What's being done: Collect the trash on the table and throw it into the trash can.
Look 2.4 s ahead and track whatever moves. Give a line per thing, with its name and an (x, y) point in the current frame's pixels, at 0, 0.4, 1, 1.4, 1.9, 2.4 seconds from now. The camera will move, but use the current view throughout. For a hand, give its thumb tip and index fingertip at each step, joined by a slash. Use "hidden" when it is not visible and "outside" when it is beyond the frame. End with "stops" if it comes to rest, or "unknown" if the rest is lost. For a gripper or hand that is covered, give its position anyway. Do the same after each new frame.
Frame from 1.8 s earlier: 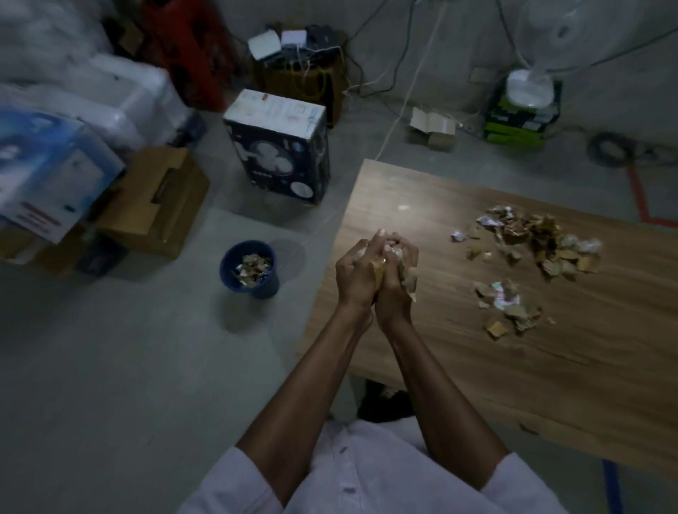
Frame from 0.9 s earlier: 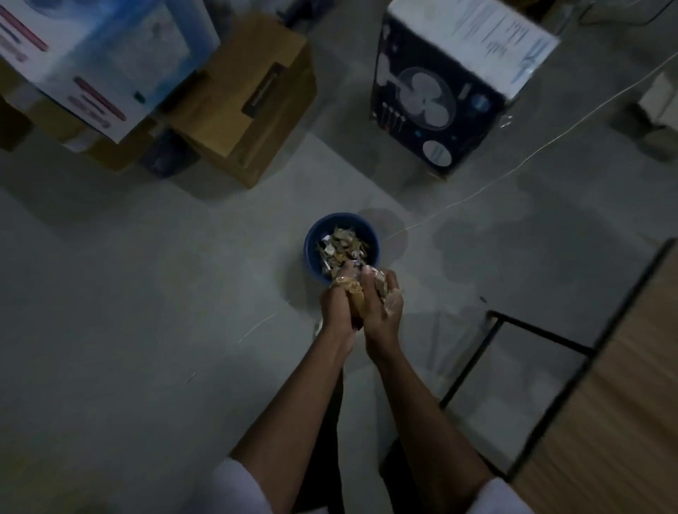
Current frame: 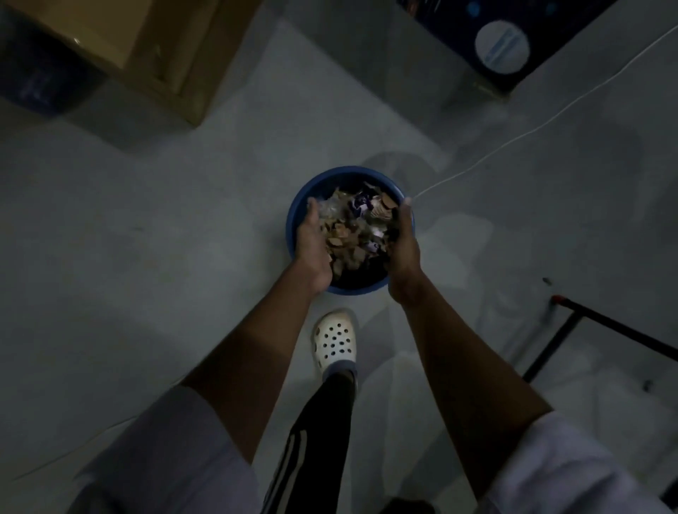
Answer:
left hand: (314, 197)/(346, 208) (388, 335)/(396, 283) unknown

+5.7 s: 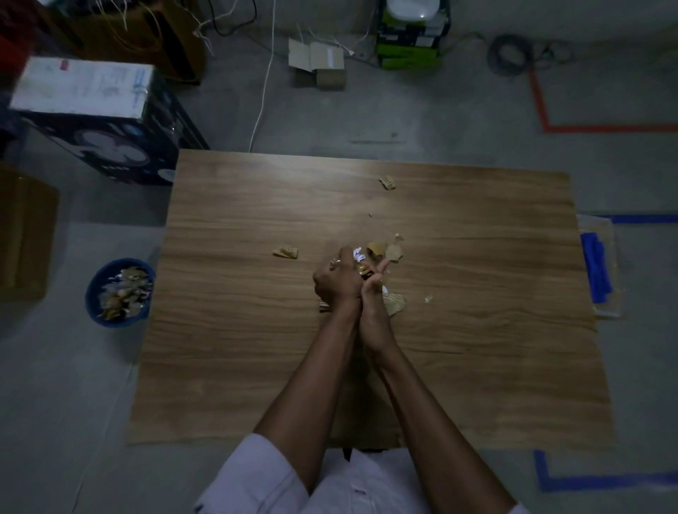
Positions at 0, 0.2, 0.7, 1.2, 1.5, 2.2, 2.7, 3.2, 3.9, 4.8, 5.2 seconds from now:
bunch of cardboard and paper scraps: (355, 267) (337, 288) (288, 317) (300, 315) (305, 306) (303, 260) (310, 269) (340, 273) (349, 310) (268, 313) (111, 385)
left hand: (343, 251)/(353, 266) (328, 271)/(337, 282) (278, 299)/(285, 298) (286, 296)/(293, 294) (288, 283)/(300, 285) (304, 252)/(286, 244) (316, 265)/(305, 266) (340, 238)/(333, 255) (349, 277)/(343, 295) (248, 303)/(267, 311) (42, 392)/(67, 400)

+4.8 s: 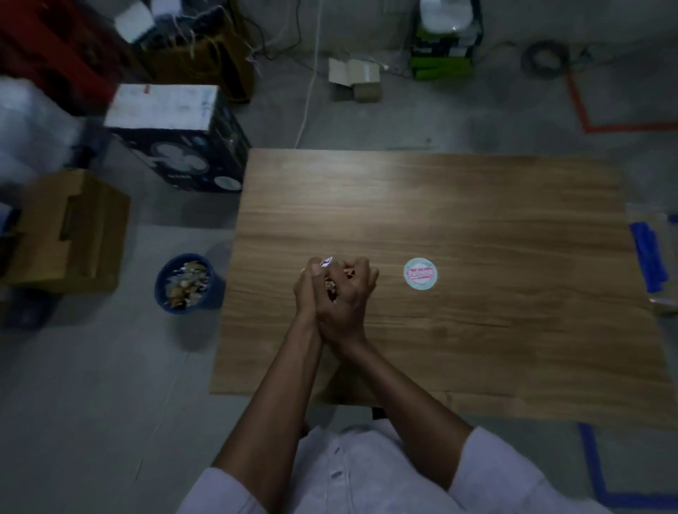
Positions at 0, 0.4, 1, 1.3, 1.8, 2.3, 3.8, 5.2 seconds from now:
bunch of cardboard and paper scraps: (333, 279) (217, 325) (129, 319) (150, 304) (194, 286) (190, 282) (190, 282) hidden
left hand: (325, 259)/(338, 269) (175, 316)/(191, 326) (65, 306)/(89, 302) (106, 285)/(126, 283) (165, 266)/(172, 273) (182, 292)/(169, 279) (177, 352)/(183, 353) (414, 325)/(412, 309)
right hand: (319, 268)/(318, 272) (159, 343)/(172, 340) (43, 319)/(50, 310) (89, 288)/(96, 283) (169, 271)/(176, 269) (171, 287)/(176, 274) (210, 359)/(209, 348) (403, 293)/(430, 267)

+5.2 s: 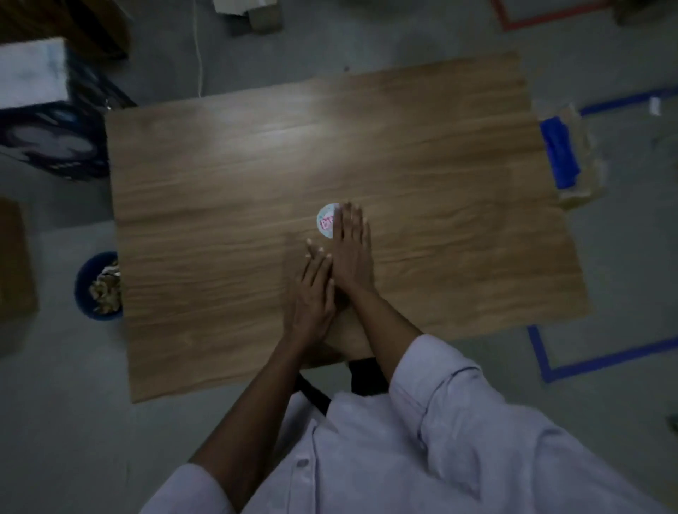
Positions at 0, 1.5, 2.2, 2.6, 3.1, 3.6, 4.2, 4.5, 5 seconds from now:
left hand: (331, 278)/(329, 261) (324, 218)/(313, 207) (317, 249)/(315, 248) (283, 256)/(283, 257) (264, 270)/(266, 273) (122, 305)/(118, 302) outside outside (40, 278)/(50, 259)
right hand: (322, 246)/(344, 211) (334, 198)/(334, 194) (322, 249)/(319, 240) (306, 228)/(304, 220) (316, 214)/(305, 211) (106, 291)/(104, 287) outside (11, 279)/outside (76, 262)/(62, 262)

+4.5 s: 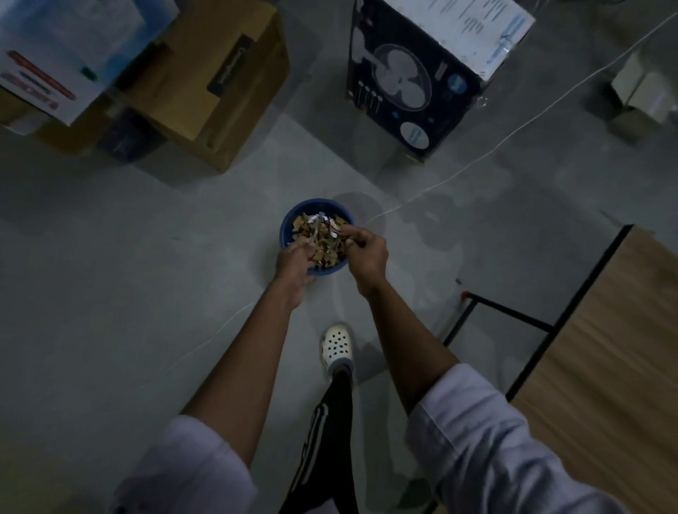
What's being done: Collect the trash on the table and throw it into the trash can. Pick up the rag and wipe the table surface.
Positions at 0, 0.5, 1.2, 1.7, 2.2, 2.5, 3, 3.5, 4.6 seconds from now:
left hand: (313, 250)/(311, 240) (464, 363)/(487, 348) outside outside outside outside outside outside outside
right hand: (349, 247)/(340, 232) (515, 386)/(502, 371) outside outside outside outside outside outside outside

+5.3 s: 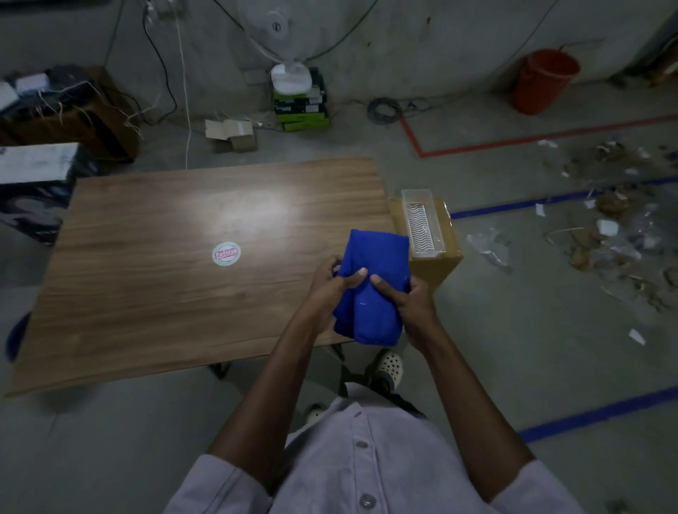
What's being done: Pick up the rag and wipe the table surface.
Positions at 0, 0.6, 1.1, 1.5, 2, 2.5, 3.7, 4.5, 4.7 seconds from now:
blue rag: (374, 286) (360, 277) (369, 280) (368, 269) (352, 273) (364, 300) (367, 296) (370, 301) (360, 297)
left hand: (366, 270)/(356, 265) (338, 259)/(363, 260) (364, 250)/(367, 255) (329, 242)/(339, 242) (320, 221)/(329, 226) (341, 301)/(336, 277) (312, 261)/(332, 271) (341, 277)/(328, 270) (341, 302)/(331, 280)
right hand: (373, 278)/(377, 272) (378, 256)/(396, 239) (359, 278)/(367, 254) (414, 251)/(423, 251) (372, 284)/(388, 258) (386, 278)/(384, 274) (408, 311)/(406, 312) (399, 330)/(387, 310) (368, 305)/(367, 284)

